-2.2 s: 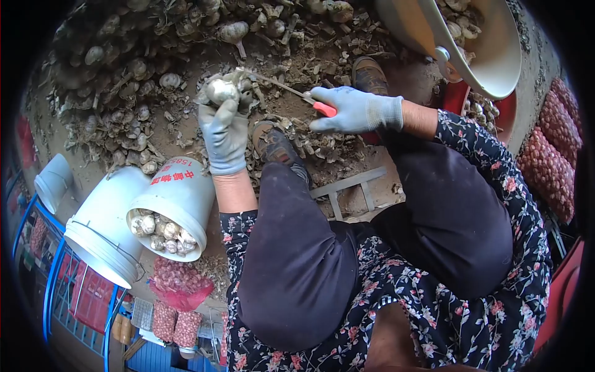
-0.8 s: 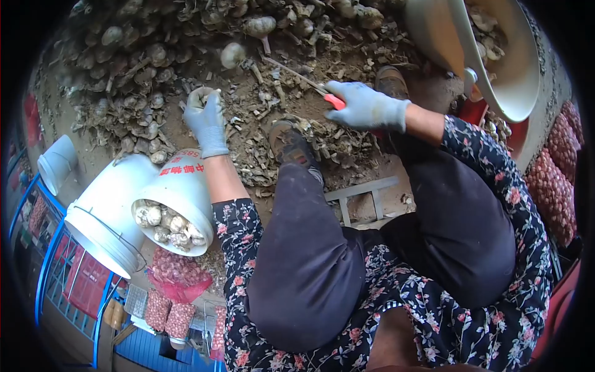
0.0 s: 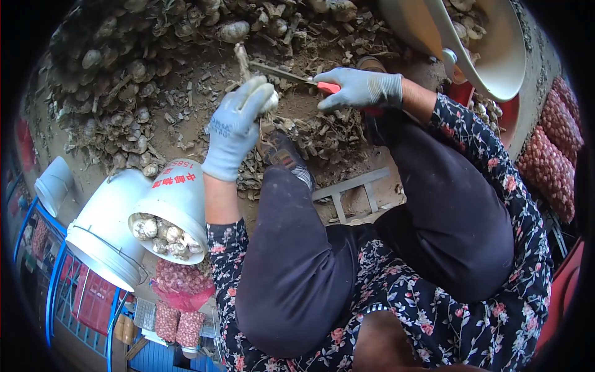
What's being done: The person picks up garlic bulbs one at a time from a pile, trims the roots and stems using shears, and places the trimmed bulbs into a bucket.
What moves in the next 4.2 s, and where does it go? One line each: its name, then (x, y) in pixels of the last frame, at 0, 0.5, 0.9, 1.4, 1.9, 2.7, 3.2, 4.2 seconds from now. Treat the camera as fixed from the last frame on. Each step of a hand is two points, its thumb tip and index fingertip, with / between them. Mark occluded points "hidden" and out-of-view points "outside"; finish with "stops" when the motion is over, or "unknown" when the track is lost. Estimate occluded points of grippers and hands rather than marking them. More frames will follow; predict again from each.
red-handled shears: (310, 82) (318, 90) (323, 87) (294, 96) (312, 86) (326, 100) (334, 77) (312, 76)
garlic bulb: (264, 99) (282, 117) (228, 104) (231, 99) (253, 106) (155, 249) hidden hidden
large garlic bulb: (233, 31) (233, 31) (233, 31) (233, 31) (233, 31) (233, 31) (233, 29) (233, 75)
left hand: (246, 111)/(269, 85) (265, 123)/(291, 105) (250, 111)/(228, 87) (262, 100)/(218, 90) (275, 110)/(253, 93) (161, 243)/(148, 251) (250, 33)/(228, 37) (263, 82)/(218, 60)
right hand: (320, 106)/(321, 93) (334, 123)/(319, 92) (333, 115)/(335, 98) (312, 115)/(310, 87) (329, 107)/(328, 89) (336, 124)/(340, 105) (338, 99)/(348, 88) (327, 98)/(328, 71)

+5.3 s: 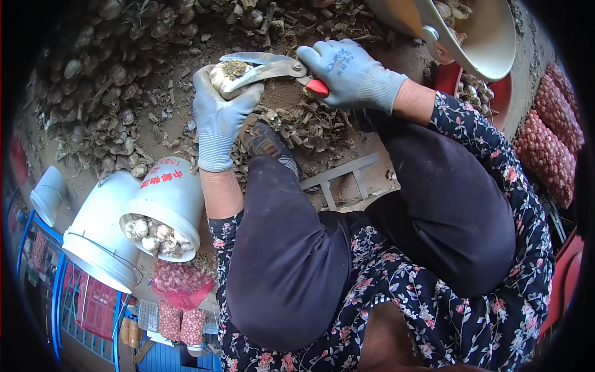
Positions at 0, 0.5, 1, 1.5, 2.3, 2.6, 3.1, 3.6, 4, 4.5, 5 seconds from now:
red-handled shears: (296, 68) (297, 76) (298, 84) (308, 68) (298, 80) (301, 67) (301, 64) (264, 64) (271, 63) (279, 77) (282, 72)
large garlic bulb: (231, 78) (236, 82) (239, 83) (224, 80) (179, 146) (135, 241) hidden hidden hidden hidden hidden
soil-caked garlic bulb: hidden hidden hidden hidden hidden hidden hidden (170, 82) (195, 78) (199, 84) (215, 83)
left hand: (258, 84)/(220, 67) (259, 91)/(235, 71) (261, 93)/(236, 69) (240, 94)/(217, 62) (172, 146)/(170, 131) (137, 226)/(130, 235) (130, 77)/(113, 71) (187, 88)/(166, 68) (224, 84)/(189, 61) (233, 83)/(205, 64) (238, 85)/(215, 71)
right hand: (316, 85)/(308, 60) (312, 93)/(309, 68) (314, 106)/(309, 84) (320, 91)/(323, 76) (303, 105)/(317, 103) (306, 97)/(316, 96) (304, 91)/(314, 89) (279, 84)/(283, 59) (289, 83)/(286, 52) (304, 104)/(298, 80) (304, 90)/(301, 66)

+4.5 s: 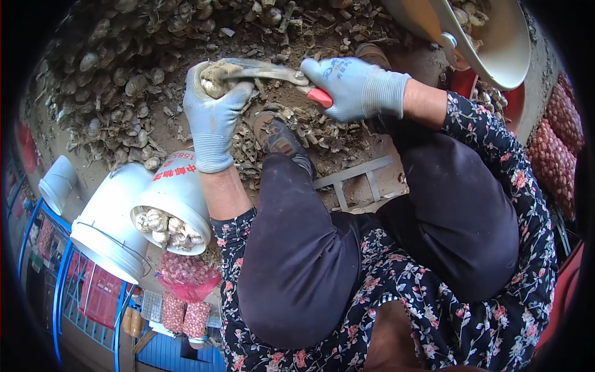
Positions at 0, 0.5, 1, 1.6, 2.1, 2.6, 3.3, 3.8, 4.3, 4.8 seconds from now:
red-handled shears: (298, 76) (301, 72) (309, 77) (295, 85) (292, 77) (321, 69) (287, 84) (310, 85) (313, 73) (286, 82)
soil-caked garlic bulb: (218, 80) (234, 80) (227, 81) (216, 75) (228, 66) (230, 76) (218, 86) (148, 236) hidden hidden
garlic bulb: hidden hidden hidden hidden hidden hidden hidden hidden (133, 88) (183, 101)
left hand: (252, 81)/(224, 61) (257, 83)/(235, 68) (251, 74)/(220, 72) (239, 71)/(197, 71) (248, 59)/(214, 60) (254, 78)/(225, 62) (199, 87)/(211, 66) (153, 219)/(142, 225) (139, 92)/(122, 102) (193, 99)/(183, 95)
right hand: (322, 104)/(317, 80) (323, 91)/(320, 67) (310, 108)/(320, 94) (308, 112)/(316, 86) (311, 100)/(315, 81) (334, 89)/(338, 71) (295, 123)/(296, 99) (313, 112)/(328, 113) (315, 101)/(328, 100) (300, 112)/(293, 82)

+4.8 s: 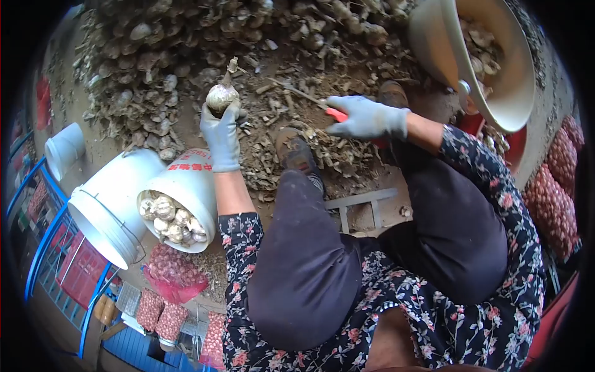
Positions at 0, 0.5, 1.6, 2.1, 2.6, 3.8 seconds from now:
red-handled shears: (321, 103) (321, 104) (342, 112) (339, 106) (329, 95) (337, 95)
garlic bulb: (222, 99) (257, 103) (243, 106) (242, 102) (247, 87) (283, 82)
left hand: (232, 98)/(223, 93) (262, 112)/(259, 104) (238, 113)/(230, 99) (258, 108)/(251, 97) (275, 98)/(249, 69) (313, 103)/(282, 64)
right hand: (330, 131)/(325, 104) (330, 125)/(338, 116) (351, 134)/(359, 120) (351, 126)/(355, 111) (345, 117)/(347, 95) (350, 121)/(352, 88)

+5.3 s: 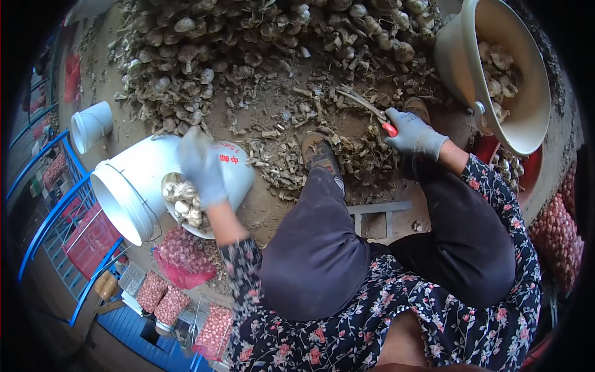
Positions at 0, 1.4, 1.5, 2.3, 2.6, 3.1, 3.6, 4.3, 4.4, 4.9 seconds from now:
red-handled shears: (379, 114) (377, 119) (378, 119) (382, 118) (378, 119) (372, 119) (373, 119) (379, 122) (378, 120) (348, 101)
garlic bulb with loose skin: hidden (234, 122) (172, 145) hidden hidden hidden hidden hidden hidden hidden
garlic bulb: hidden hidden hidden hidden hidden (241, 91) (245, 104) (247, 103) (250, 102) (275, 98)
left hand: (206, 136)/(194, 131) (243, 122)/(236, 117) (175, 152)/(165, 151) (228, 100)/(214, 99) (238, 97)/(226, 97) (244, 90)/(235, 90) (247, 110)/(232, 109) (240, 100)/(236, 92) (248, 106)/(243, 99) (294, 105)/(279, 86)
right hand: (385, 136)/(391, 120) (383, 140)/(389, 124) (383, 139)/(389, 123) (387, 138)/(394, 124) (383, 138)/(391, 124) (378, 140)/(385, 123) (379, 141)/(386, 123) (386, 134)/(387, 124) (384, 134)/(387, 125) (361, 120)/(362, 97)

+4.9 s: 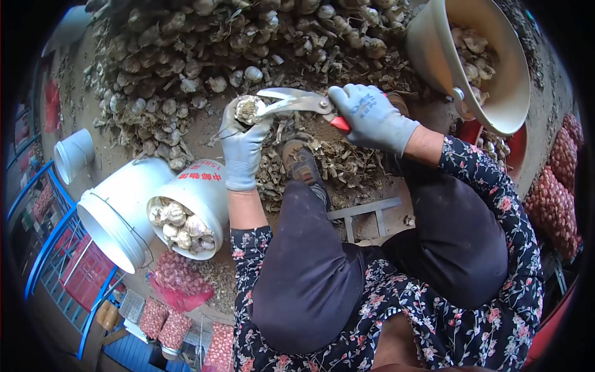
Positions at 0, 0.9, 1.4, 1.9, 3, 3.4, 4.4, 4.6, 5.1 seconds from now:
red-handled shears: (323, 104) (497, 145) (403, 186) (368, 170) (361, 186) (337, 171) (371, 167) (357, 168) (350, 149)
garlic bulb: (248, 110) outside (370, 172) (300, 163) (280, 168) (306, 168) hidden hidden hidden
right hand: (338, 122)/(337, 99) (473, 207)/(497, 156) (403, 213)/(414, 191) (372, 194)/(378, 178) (351, 215)/(357, 189) (333, 194)/(341, 183) (365, 190)/(376, 179) (358, 185)/(368, 176) (351, 175)/(367, 150)

